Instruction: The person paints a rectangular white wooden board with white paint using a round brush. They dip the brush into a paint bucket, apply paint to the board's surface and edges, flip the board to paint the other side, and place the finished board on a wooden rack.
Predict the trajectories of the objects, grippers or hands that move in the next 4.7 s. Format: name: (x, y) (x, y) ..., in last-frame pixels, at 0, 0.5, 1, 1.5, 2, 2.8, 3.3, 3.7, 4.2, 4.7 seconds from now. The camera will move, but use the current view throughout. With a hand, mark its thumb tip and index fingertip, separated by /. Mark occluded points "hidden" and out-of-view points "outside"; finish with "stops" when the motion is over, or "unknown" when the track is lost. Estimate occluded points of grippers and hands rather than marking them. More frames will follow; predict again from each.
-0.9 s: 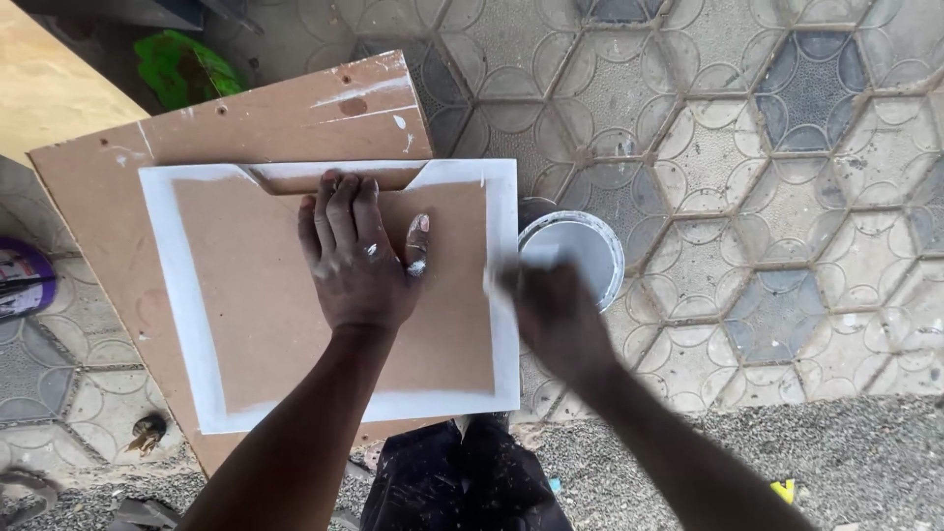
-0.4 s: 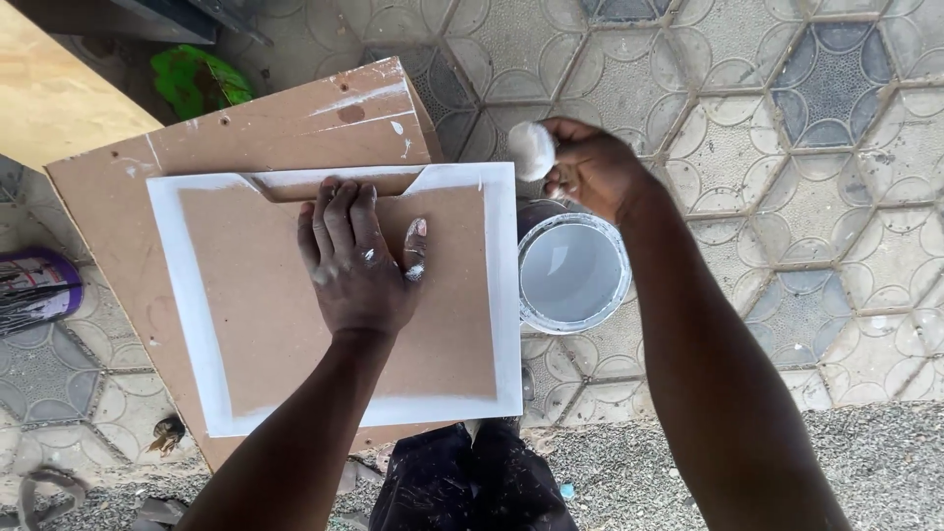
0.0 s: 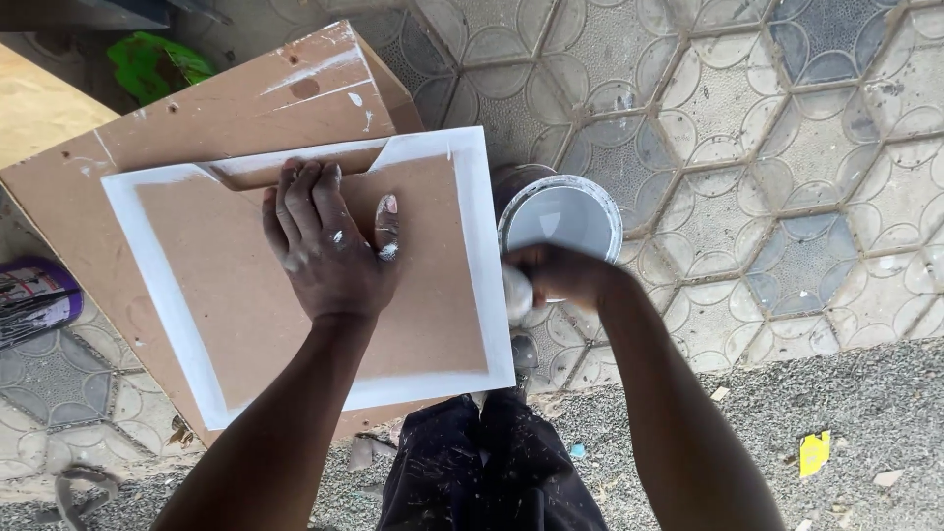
white-edged wooden board: (325, 276) (322, 279) (322, 277) (329, 281) (319, 283) (306, 295) (305, 288) (321, 282) (293, 299) (340, 302)
round paint brush: (516, 291) (521, 338) (518, 324) (497, 133) (522, 367) (491, 239) (425, 75) (388, 87) (525, 208) (578, 313)
left hand: (388, 201)/(333, 169) (386, 204)/(330, 172) (386, 203)/(333, 172) (386, 205)/(337, 174) (385, 206)/(329, 175) (343, 212)/(288, 174) (227, 271)/(140, 264) (275, 168)/(254, 145) (393, 143)/(367, 146) (489, 219)/(469, 232)
right hand: (508, 287)/(488, 270) (520, 329)/(511, 323) (521, 314)/(524, 318) (508, 133)/(490, 112) (527, 359)/(503, 352) (487, 286)/(486, 232) (397, 112)/(445, 128) (383, 119)/(417, 111) (490, 223)/(518, 237) (581, 353)/(589, 355)

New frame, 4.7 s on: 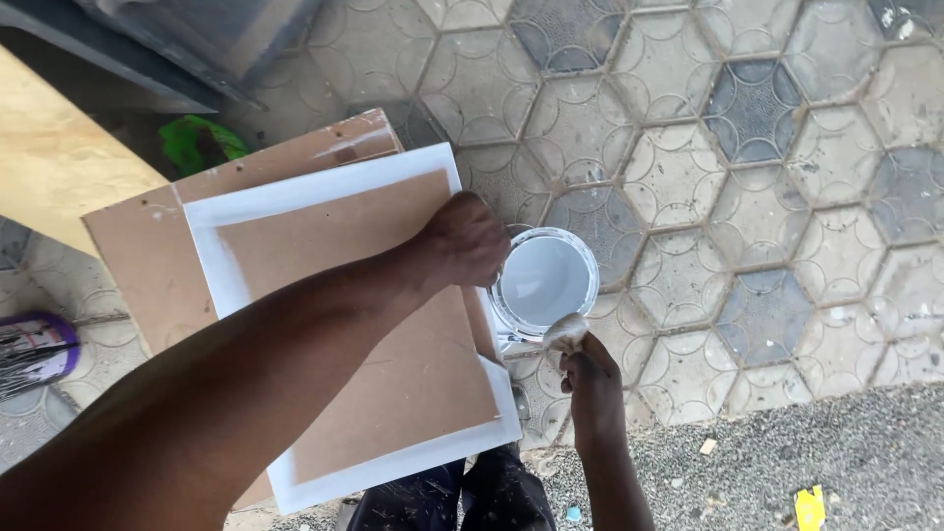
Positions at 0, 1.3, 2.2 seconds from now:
white-edged wooden board: (358, 327) (366, 305) (365, 307)
round paint brush: (566, 335) (542, 258) (518, 285)
left hand: (488, 257)/(472, 268) (430, 255)/(410, 256) (433, 250)/(409, 246)
right hand: (571, 371)/(578, 370) (538, 256)/(538, 263) (535, 281)/(534, 288)

